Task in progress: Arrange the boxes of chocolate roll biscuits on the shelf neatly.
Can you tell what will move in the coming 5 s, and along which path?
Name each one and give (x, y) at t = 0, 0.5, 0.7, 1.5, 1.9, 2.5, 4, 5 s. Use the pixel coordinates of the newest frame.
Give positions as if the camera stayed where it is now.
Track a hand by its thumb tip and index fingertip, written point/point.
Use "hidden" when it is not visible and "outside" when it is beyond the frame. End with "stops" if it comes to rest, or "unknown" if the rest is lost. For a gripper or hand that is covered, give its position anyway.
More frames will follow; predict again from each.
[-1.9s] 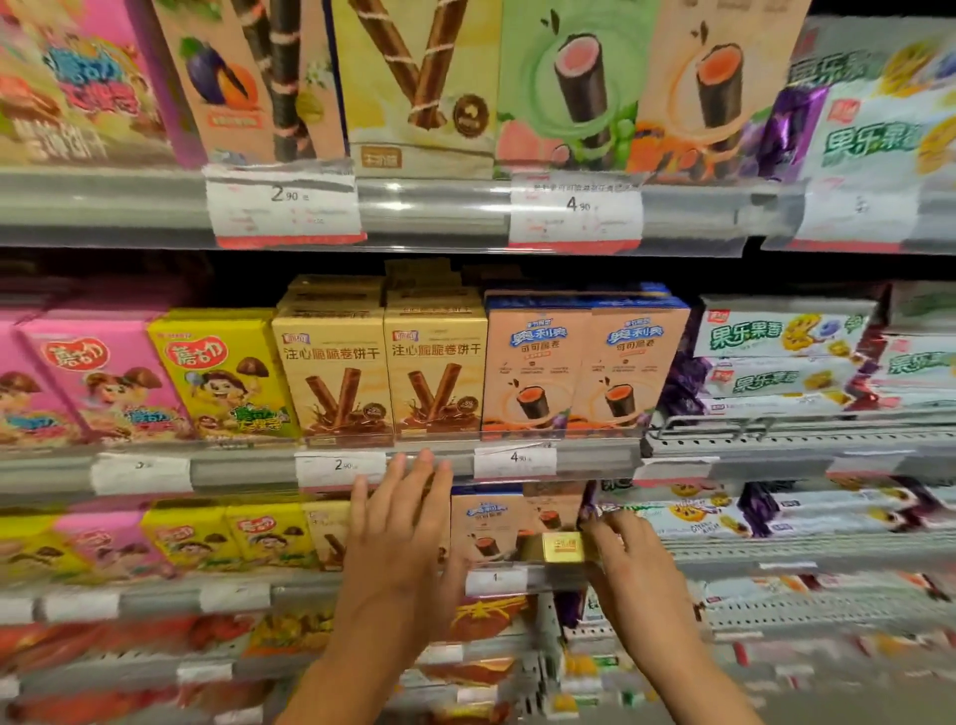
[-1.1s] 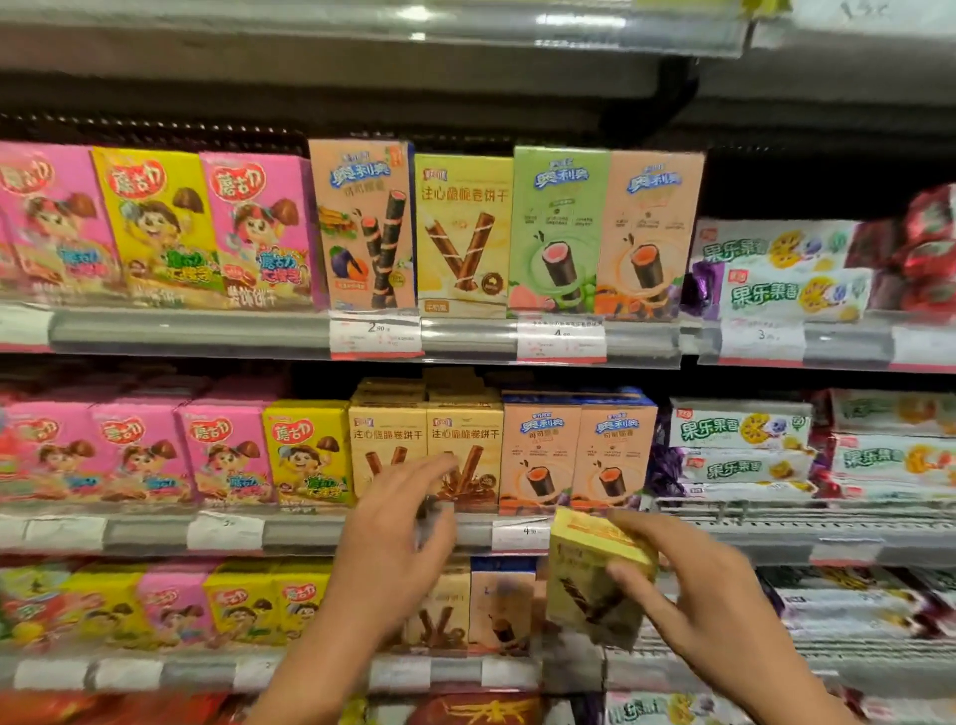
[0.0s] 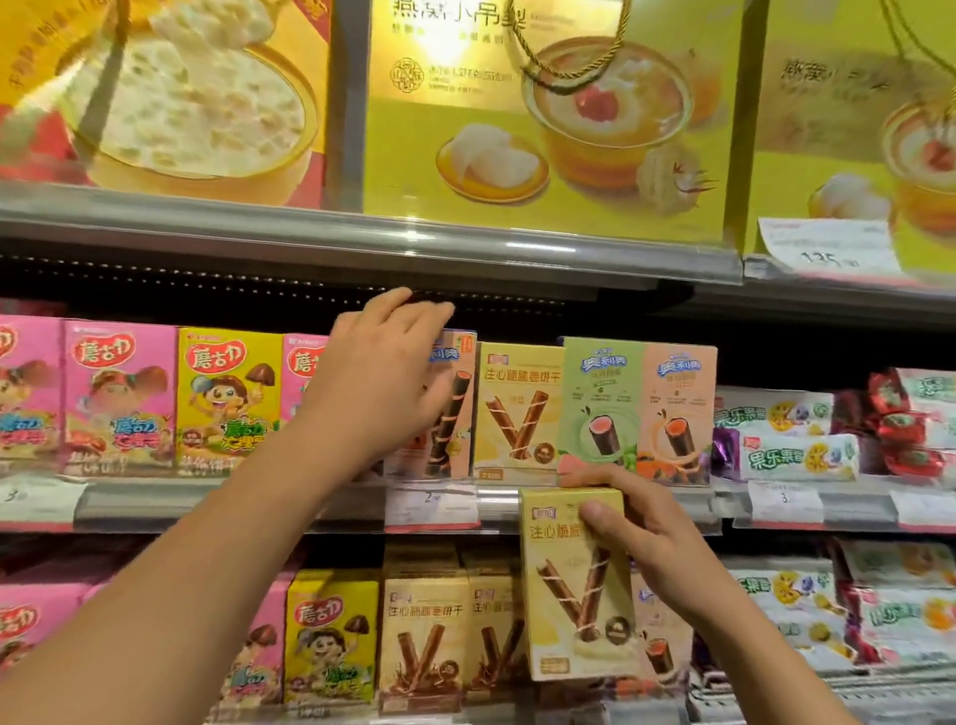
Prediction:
pale yellow wafer roll box: (578, 583) (577, 580) (579, 579) (475, 428) (418, 394) (428, 404) stops
peach Oreo roll box with blue top: (439, 407) (438, 410) (424, 392) (346, 627) (340, 630) (347, 629) outside outside
left hand: (453, 371)/(446, 301) (454, 408)/(442, 344) (443, 383)/(418, 335) (364, 604)/(353, 566) (358, 610)/(344, 574) (359, 612)/(348, 571) outside outside
right hand: (588, 504)/(565, 482) (589, 505)/(568, 487) (592, 502)/(569, 486) (487, 362)/(480, 337) (429, 344)/(427, 314) (433, 359)/(437, 332) outside/(516, 718) outside

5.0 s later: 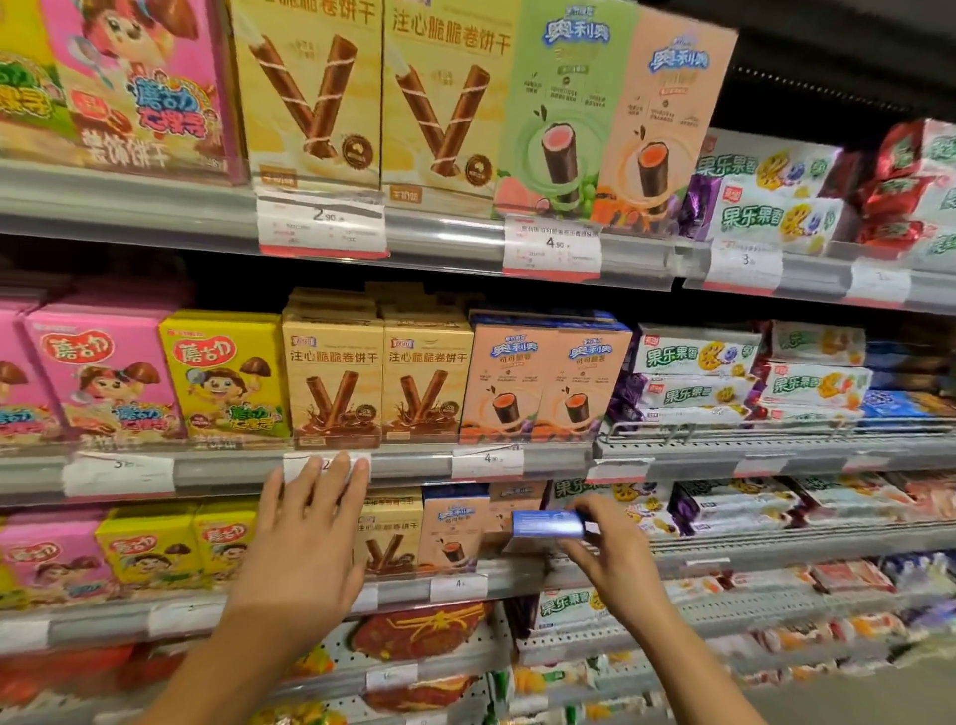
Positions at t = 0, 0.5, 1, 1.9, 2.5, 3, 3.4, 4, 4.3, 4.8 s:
peach Oreo roll box with blue top: (545, 534) (516, 528) (513, 527) (521, 521) stops
left hand: (351, 576)/(350, 471) (361, 578)/(355, 471) (361, 583)/(355, 474) (372, 549)/(355, 455) (305, 567)/(303, 479) (82, 570)/(40, 495) (66, 574)/(47, 485) outside outside outside
right hand: (559, 544)/(564, 515) (530, 532)/(536, 507) (530, 509)/(536, 492) (490, 535)/(486, 485) (434, 548)/(433, 467) (407, 542)/(427, 477) (309, 567)/(312, 483) (254, 552)/(268, 478) (268, 565)/(270, 483) (260, 563)/(272, 481)

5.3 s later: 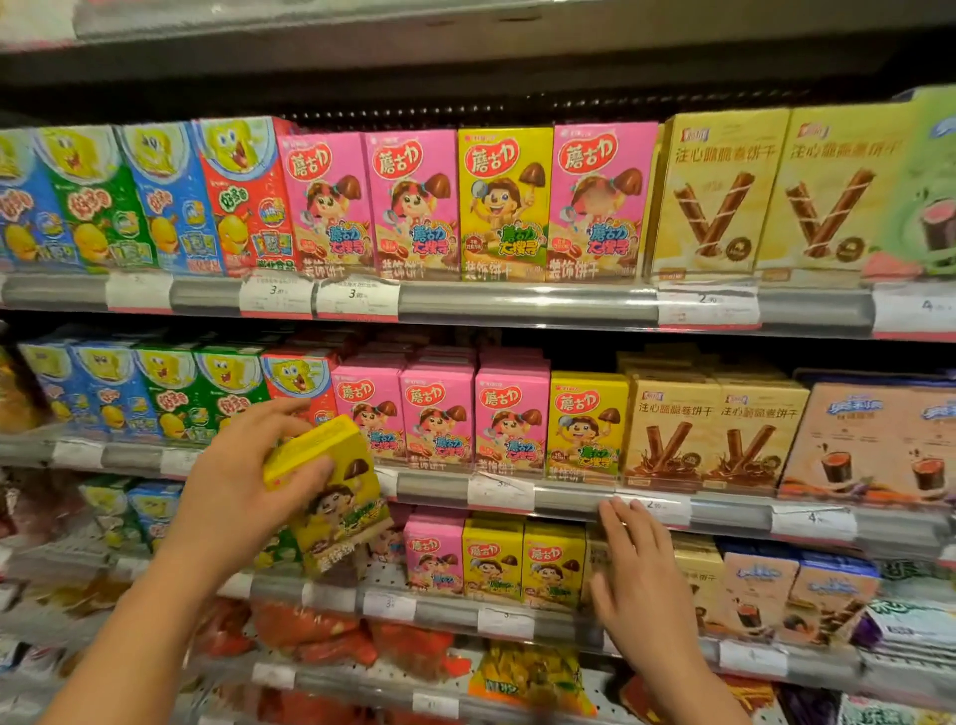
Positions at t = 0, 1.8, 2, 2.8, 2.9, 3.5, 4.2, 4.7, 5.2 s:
yellow cartoon mushroom biscuit box: (332, 496) (273, 484) (277, 571) (294, 592) (292, 589) (282, 586) (279, 591) stops
pink cartoon mushroom biscuit box: (600, 202) hidden (442, 473) (352, 541) (353, 541) (355, 530) (357, 536) stops
left hand: (330, 466)/(321, 441) (283, 496)/(301, 449) (287, 572)/(300, 542) (307, 589)/(313, 553) (305, 587)/(312, 552) (298, 580)/(306, 551) (302, 583)/(302, 560) stops

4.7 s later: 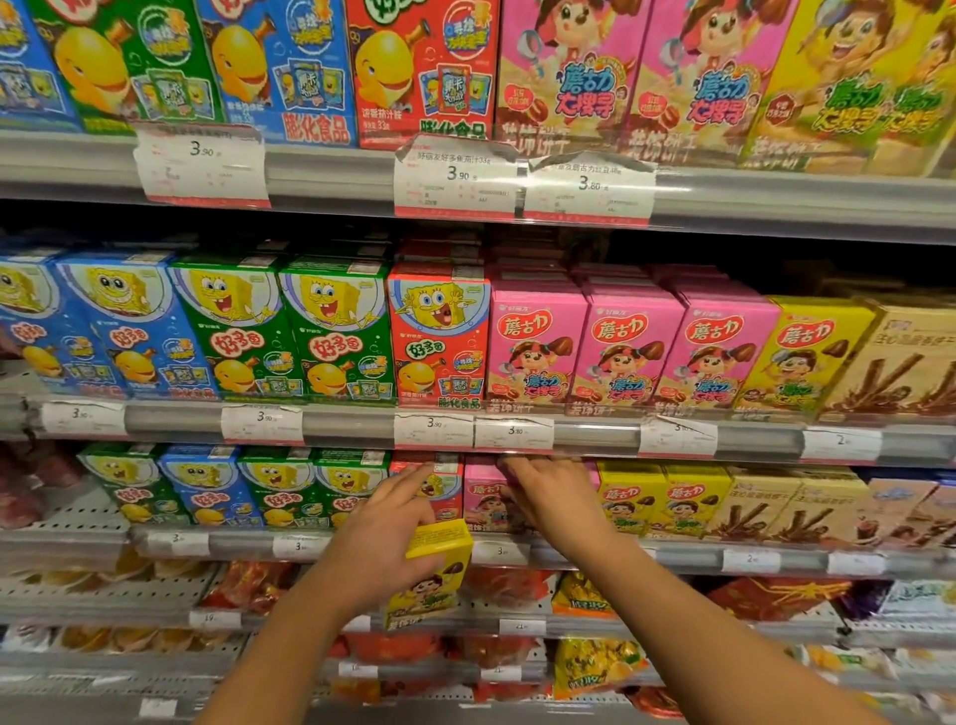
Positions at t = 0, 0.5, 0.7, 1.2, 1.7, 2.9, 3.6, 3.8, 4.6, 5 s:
yellow cartoon mushroom biscuit box: (429, 574) (432, 575) (430, 574) (496, 559) (595, 548) outside outside (919, 98) (898, 105) (872, 108)
left hand: (450, 559)/(435, 534) (451, 560)/(434, 537) (450, 559)/(432, 536) (525, 566)/(515, 527) (609, 564)/(589, 512) (728, 302)/(721, 217) (717, 304)/(728, 219) (725, 302)/(731, 219) (713, 314)/(732, 215) (730, 297)/(728, 211)
right hand: (507, 495)/(504, 465) (531, 503)/(523, 468) (535, 512)/(520, 467) (556, 564)/(556, 507) (661, 554)/(667, 498) outside outside outside outside outside

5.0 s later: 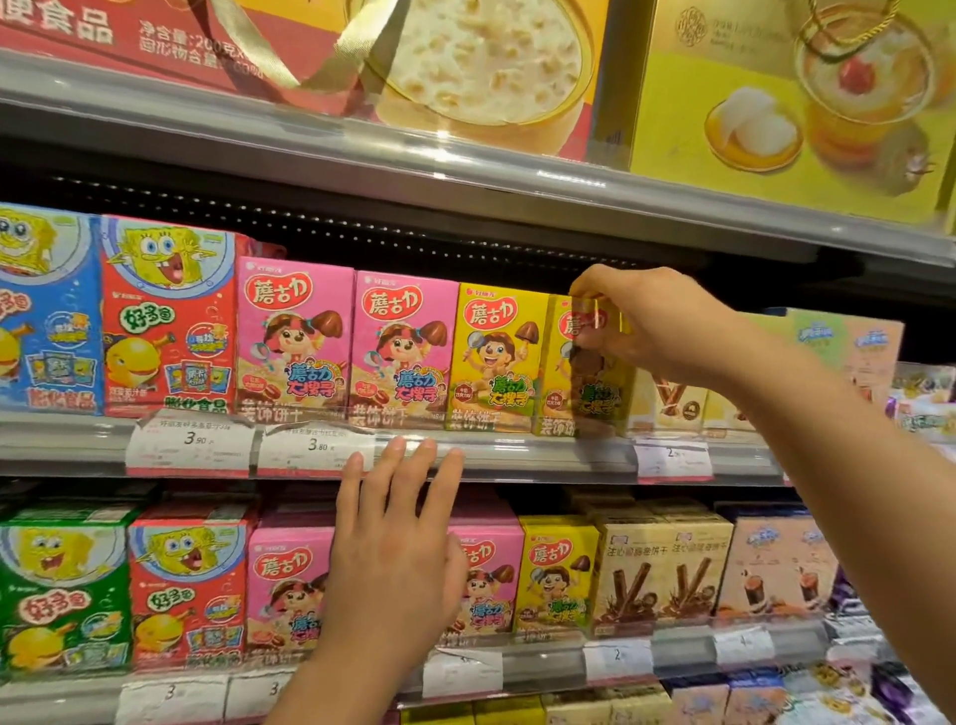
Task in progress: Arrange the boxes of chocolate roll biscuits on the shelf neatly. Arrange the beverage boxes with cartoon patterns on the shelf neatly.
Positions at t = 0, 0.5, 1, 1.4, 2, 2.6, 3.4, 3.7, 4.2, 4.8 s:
yellow cartoon mushroom biscuit box: (584, 368) (584, 370) (587, 369) (584, 367) (564, 359) stops
left hand: (447, 536)/(445, 460) (448, 540)/(450, 462) (443, 542)/(450, 461) (442, 536)/(449, 455) (447, 530)/(441, 455) outside/(230, 721) outside/(14, 722) outside outside outside
right hand: (578, 336)/(572, 291) (523, 315)/(520, 284) (522, 310)/(522, 294) (570, 325)/(564, 297) outside/(470, 673) outside/(467, 683) outside/(285, 706) outside outside/(171, 718) outside/(180, 717)

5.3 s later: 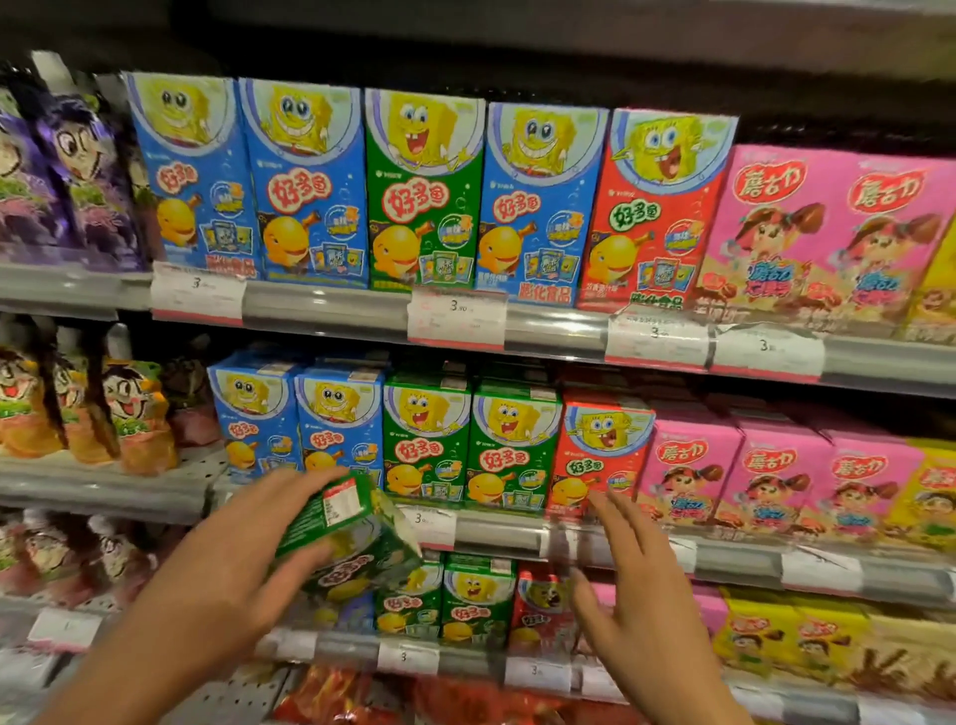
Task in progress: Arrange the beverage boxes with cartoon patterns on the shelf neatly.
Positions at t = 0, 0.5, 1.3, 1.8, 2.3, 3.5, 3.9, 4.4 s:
green SpongeBob snack box: (348, 546) (430, 458) (312, 417) (300, 424) (307, 506) (439, 459) (453, 452) (498, 526)
blue SpongeBob snack box: (539, 205) (539, 205) (538, 198) (537, 170) (416, 524) (430, 586) (437, 575) (389, 529)
left hand: (341, 550)/(353, 475) (430, 467)/(436, 392) (280, 407)/(329, 340) (268, 407)/(317, 348) (313, 428)/(312, 378) (417, 552)/(411, 467) (414, 547)/(409, 476) (337, 500)/(371, 437)
right hand: (566, 571)/(585, 488) (659, 376)/(648, 317) (567, 168)/(586, 105) (583, 162)/(602, 53) (420, 449)/(430, 405) (451, 501)/(477, 416) (500, 463)/(499, 408) (497, 473)/(517, 420)

